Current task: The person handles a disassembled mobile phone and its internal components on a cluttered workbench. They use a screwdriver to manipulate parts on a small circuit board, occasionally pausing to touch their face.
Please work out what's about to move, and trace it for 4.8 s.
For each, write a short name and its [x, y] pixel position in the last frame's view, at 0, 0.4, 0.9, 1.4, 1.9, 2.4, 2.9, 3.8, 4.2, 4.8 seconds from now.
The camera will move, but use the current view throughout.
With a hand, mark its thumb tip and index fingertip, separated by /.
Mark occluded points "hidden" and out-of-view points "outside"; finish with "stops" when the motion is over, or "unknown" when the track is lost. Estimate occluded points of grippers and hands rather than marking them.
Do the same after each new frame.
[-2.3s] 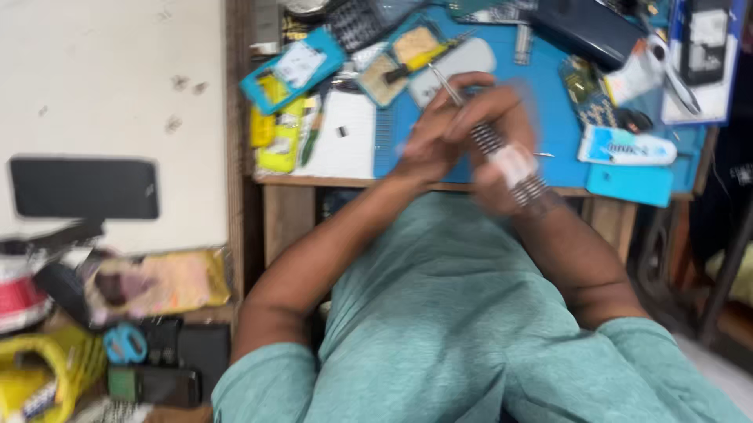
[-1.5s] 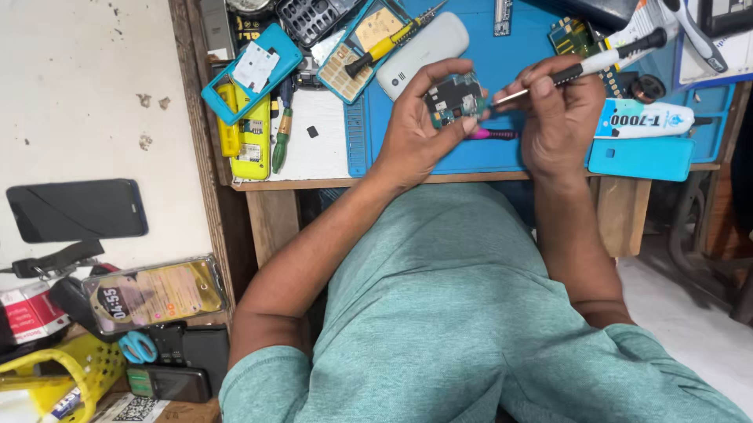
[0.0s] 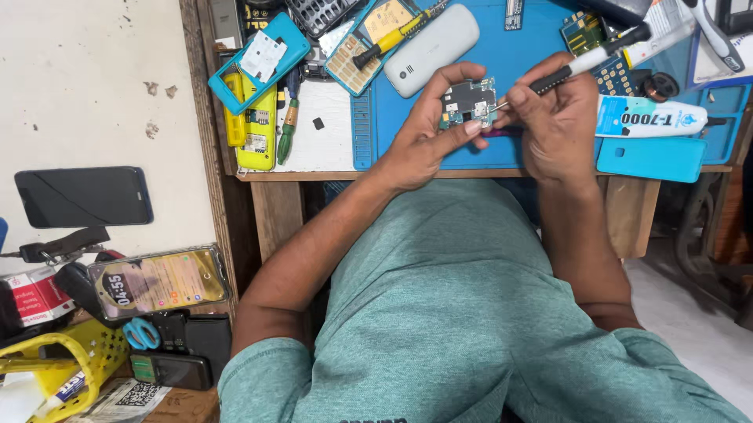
black and white screwdriver: [569, 69] [552, 70] [576, 83] [565, 78] [566, 84] [566, 97] [569, 118] [570, 125] [589, 130] [582, 135]
left hand: [480, 125]/[480, 72] [475, 122]/[474, 78] [473, 120]/[472, 77] [471, 118]/[473, 73] [465, 117]/[471, 74] [469, 110]/[474, 71] [465, 93]/[492, 79] [464, 93]/[489, 75] [457, 89]/[485, 77] [473, 104]/[484, 63]
right hand: [517, 87]/[527, 83] [513, 87]/[518, 83] [514, 90]/[529, 83] [506, 91]/[521, 84] [508, 98]/[523, 86] [506, 103]/[524, 95] [508, 120]/[530, 108] [506, 120]/[533, 112] [526, 104]/[555, 97] [534, 100]/[566, 89]

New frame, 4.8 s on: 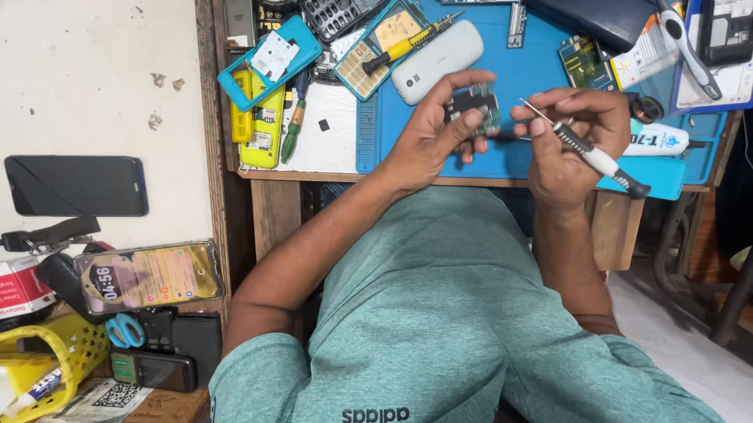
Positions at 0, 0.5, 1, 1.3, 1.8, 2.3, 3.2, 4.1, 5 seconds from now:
small phone circuit board: [473, 108] [465, 111] [473, 101] [473, 103] [470, 99] [466, 96] [462, 93] [451, 74] [458, 90]
black and white screwdriver: [582, 147] [610, 114] [586, 129] [574, 121] [565, 98] [556, 97] [551, 93] [568, 93] [526, 129]
left hand: [482, 113]/[492, 76] [457, 101]/[483, 79] [483, 119]/[484, 65] [485, 121]/[484, 68] [481, 115]/[484, 65] [476, 110]/[480, 65] [472, 107]/[477, 64] [457, 88]/[450, 37] [469, 104]/[467, 49]
right hand: [539, 113]/[568, 104] [547, 105]/[583, 98] [543, 111]/[563, 100] [527, 110]/[549, 102] [520, 100]/[533, 97] [510, 102]/[526, 96] [514, 99]/[528, 93] [538, 78]/[538, 65] [497, 116]/[510, 103]

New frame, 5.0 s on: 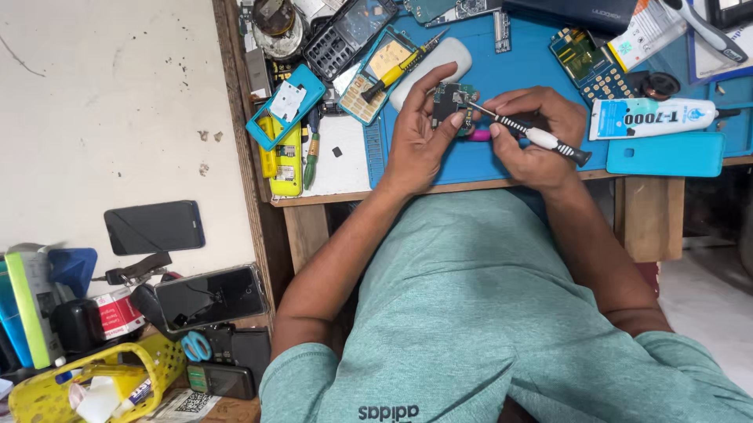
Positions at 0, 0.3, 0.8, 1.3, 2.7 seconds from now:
right hand: [495, 124]/[505, 109] [501, 122]/[509, 110] [505, 123]/[509, 114] [507, 115]/[509, 111] [491, 116]/[503, 107]

